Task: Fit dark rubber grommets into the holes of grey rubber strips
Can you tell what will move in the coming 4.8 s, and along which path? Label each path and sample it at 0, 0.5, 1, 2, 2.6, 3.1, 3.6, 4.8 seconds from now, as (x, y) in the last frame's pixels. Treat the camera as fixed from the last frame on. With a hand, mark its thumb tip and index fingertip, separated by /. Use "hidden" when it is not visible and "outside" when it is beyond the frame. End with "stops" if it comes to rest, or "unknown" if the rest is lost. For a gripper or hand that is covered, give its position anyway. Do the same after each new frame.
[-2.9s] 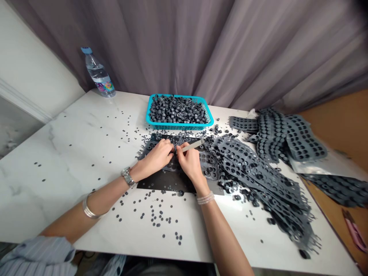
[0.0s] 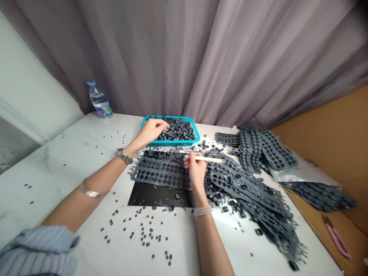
white pen-shaped tool: (206, 159) (178, 156) (172, 158) (188, 159) (183, 158) (178, 159) (183, 158) (175, 159)
grey perforated rubber strip: (167, 172) (167, 177) (165, 177) (168, 175) (168, 175) (168, 176) (166, 173) (183, 176)
left hand: (167, 126)/(170, 129) (159, 164)/(164, 162) (161, 163)/(163, 166) (159, 148)/(160, 146) (159, 154)/(161, 158) (162, 167)/(164, 168) (154, 147)/(155, 145) (157, 167)/(158, 164)
right hand: (191, 151)/(190, 157) (166, 156)/(166, 164) (164, 158)/(164, 163) (176, 153)/(175, 161) (168, 158)/(170, 166) (165, 160)/(167, 167) (169, 157)/(169, 165) (162, 158)/(163, 166)

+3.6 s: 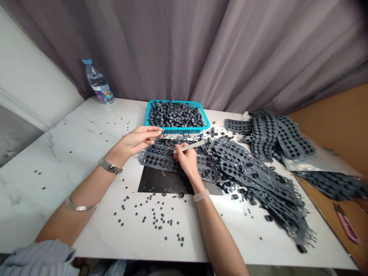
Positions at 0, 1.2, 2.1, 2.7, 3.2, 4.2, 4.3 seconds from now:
white pen-shaped tool: (191, 146) (183, 146) (194, 145) (193, 145) (184, 143) (193, 144) (193, 144)
grey perforated rubber strip: (174, 160) (192, 164) (177, 163) (177, 163) (173, 163) (177, 163) (177, 163)
handful of dark rubber grommets: (160, 132) hidden (163, 137) (157, 143) (163, 147) (158, 140) (158, 140)
left hand: (162, 133)/(163, 131) (165, 154)/(166, 152) (164, 136)/(164, 135) (161, 136)/(162, 136) (166, 150)/(168, 146) (164, 133)/(163, 134) (164, 133)/(163, 134)
right hand: (177, 144)/(177, 152) (169, 146)/(171, 154) (178, 140)/(178, 147) (178, 141)/(178, 148) (171, 143)/(172, 150) (178, 139)/(178, 146) (178, 139)/(177, 146)

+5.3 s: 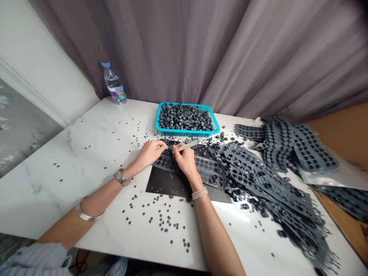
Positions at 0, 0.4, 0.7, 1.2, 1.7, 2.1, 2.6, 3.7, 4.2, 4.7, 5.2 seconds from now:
white pen-shaped tool: (187, 146) (186, 146) (185, 146) (194, 145) (200, 146) (200, 146) (189, 144) (198, 144) (196, 144) (188, 141) (182, 142)
grey perforated rubber strip: (198, 167) (200, 168) (199, 167) (183, 164) (183, 164) (183, 164) hidden (183, 164) (183, 164) (183, 164) (196, 168)
handful of dark rubber grommets: hidden hidden hidden (151, 144) (162, 143) (164, 140) hidden (162, 141) (163, 140) (159, 140) (156, 141)
left hand: (168, 147)/(169, 148) (169, 154)/(169, 153) (169, 153)/(168, 155) (163, 134)/(162, 135) (170, 131)/(170, 134) (168, 134)/(169, 134) unknown
right hand: (174, 145)/(175, 153) (173, 146)/(174, 153) (172, 147)/(173, 153) (180, 142)/(178, 149) (185, 140)/(185, 147) (185, 140)/(185, 147) (175, 143)/(176, 150) (185, 139)/(184, 146) (183, 138)/(181, 146) (174, 140)/(174, 147) (170, 142)/(170, 147)

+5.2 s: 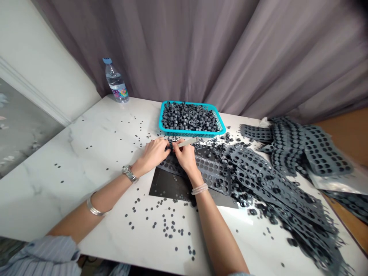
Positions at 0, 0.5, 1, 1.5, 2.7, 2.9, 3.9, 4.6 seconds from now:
white pen-shaped tool: (186, 143) (192, 140) (202, 137) (196, 138) (182, 143) (181, 141) (197, 138) (182, 142)
grey perforated rubber strip: (201, 171) (188, 167) (188, 167) (188, 167) (202, 171) (202, 170) (189, 169) (198, 170)
left hand: (169, 148)/(171, 147) (167, 132)/(165, 135) (168, 130)/(170, 130) (162, 132)/(167, 130) (168, 152)/(170, 151) (167, 147)/(168, 149) (167, 132)/(171, 132) (163, 149)/(163, 148)
right hand: (173, 143)/(174, 148) (177, 139)/(176, 146) (189, 131)/(186, 138) (180, 136)/(180, 143) (171, 145)/(171, 150) (171, 145)/(171, 150) (181, 136)/(181, 143) (168, 143)/(169, 148)

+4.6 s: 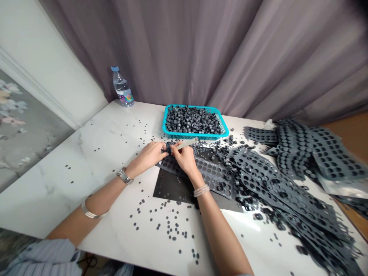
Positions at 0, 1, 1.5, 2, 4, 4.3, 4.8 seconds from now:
white pen-shaped tool: (185, 144) (189, 146) (192, 152) (190, 150) (296, 174) (292, 177) (298, 179)
right hand: (172, 145)/(173, 151) (175, 144)/(175, 151) (180, 149)/(180, 156) (176, 148)/(176, 156) (274, 154)/(258, 156) (276, 156)/(258, 159) (282, 161)/(270, 161)

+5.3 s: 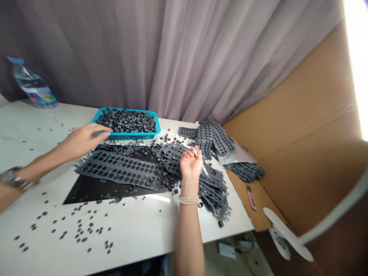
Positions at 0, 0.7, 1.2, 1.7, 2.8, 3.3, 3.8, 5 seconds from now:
white pen-shaped tool: (201, 163) (158, 188) (193, 175) (215, 206) (200, 190) (224, 173) (204, 152) (146, 163)
grey perforated rubber strip: (122, 169) (125, 169) (153, 159) (181, 166) (179, 157) (186, 165) stops
grey rubber strip with grommets: (205, 139) (205, 139) (205, 139) (205, 139) (205, 139) (205, 139) (205, 136) (113, 148)
left hand: (109, 135)/(114, 132) (102, 159)/(105, 150) (121, 136)/(124, 131) (141, 180)/(143, 175) (188, 168)/(197, 169) (169, 153)/(176, 149) (161, 159)/(171, 158) (84, 141)/(87, 144)
right hand: (202, 147)/(196, 149) (164, 177)/(162, 178) (184, 163)/(192, 169) (203, 185)/(207, 192) (203, 180)/(202, 178) (225, 162)/(224, 169) (202, 151)/(211, 150) (139, 156)/(148, 152)

